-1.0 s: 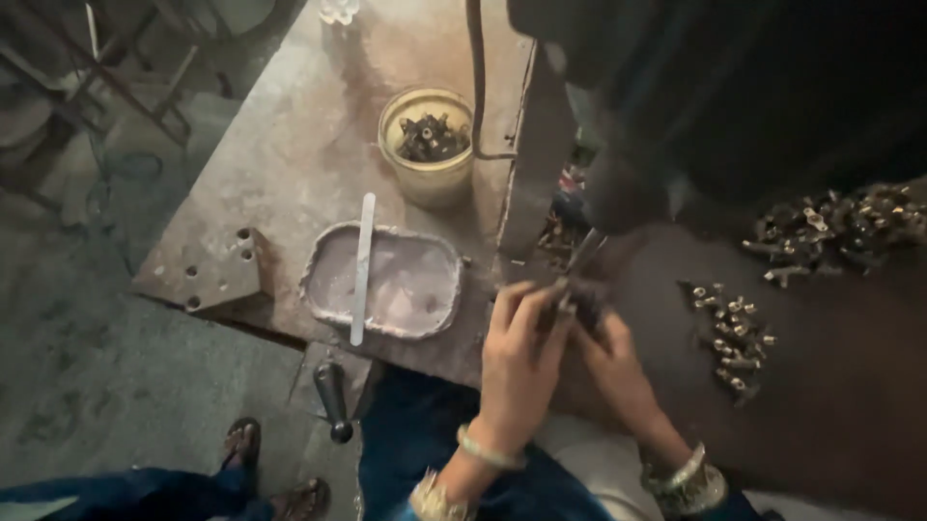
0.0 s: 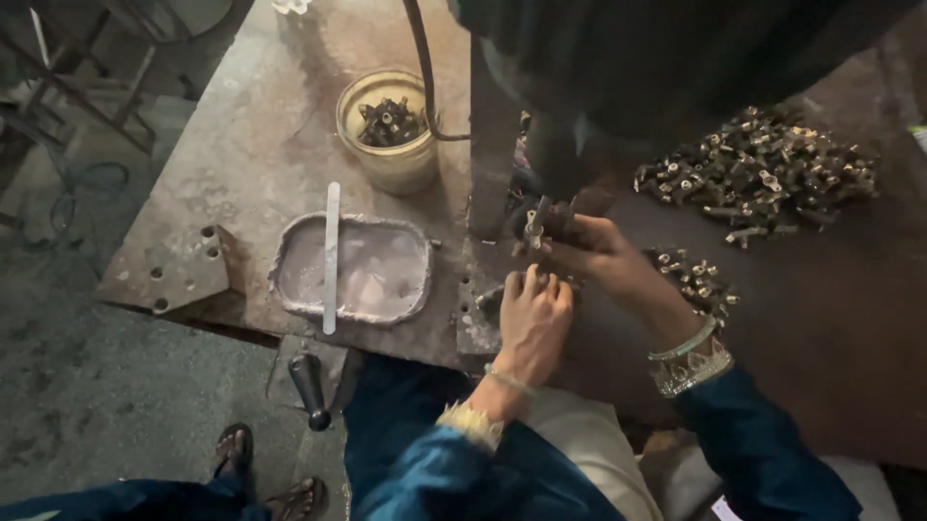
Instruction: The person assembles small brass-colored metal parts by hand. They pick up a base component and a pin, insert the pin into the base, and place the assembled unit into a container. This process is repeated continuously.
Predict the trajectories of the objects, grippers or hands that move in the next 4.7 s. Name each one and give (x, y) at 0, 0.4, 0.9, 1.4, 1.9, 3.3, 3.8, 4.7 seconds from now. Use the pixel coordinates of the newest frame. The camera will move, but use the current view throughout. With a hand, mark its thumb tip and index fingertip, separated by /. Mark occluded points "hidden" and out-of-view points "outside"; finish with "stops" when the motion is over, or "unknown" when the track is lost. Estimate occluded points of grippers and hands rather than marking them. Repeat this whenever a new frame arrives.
brass valve body with round opening: (535, 226) (535, 226) (535, 226) (535, 226) (540, 226) (549, 242) stops
small brass base component: (525, 340) (528, 359) (492, 326) (501, 317) stops
small metal pin: hidden (567, 283) (567, 283) (558, 284) hidden (196, 166) (92, 211) (77, 258)
left hand: (563, 303)/(560, 291) (540, 366)/(544, 335) (500, 353)/(517, 314) (565, 335)/(571, 317) (396, 289)/(401, 276) (196, 174)/(194, 164) (97, 224)/(90, 213) (60, 273)/(65, 268)

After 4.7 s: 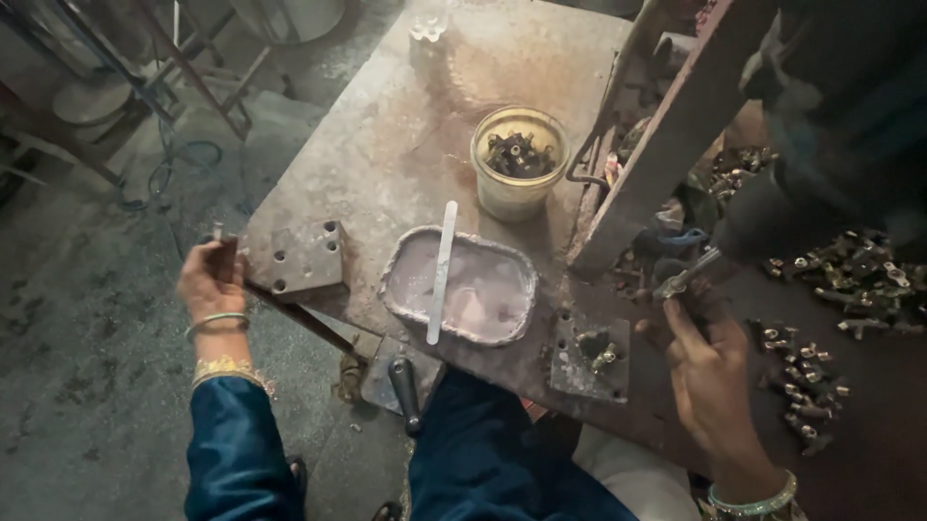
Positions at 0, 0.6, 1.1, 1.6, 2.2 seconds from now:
small metal pin: (217, 232) (230, 228) (237, 229) (371, 283) (588, 372)
left hand: (197, 243)/(200, 238) (212, 239)/(214, 234) (225, 242)/(225, 236) (302, 268)/(304, 255) (576, 385)/(572, 371)

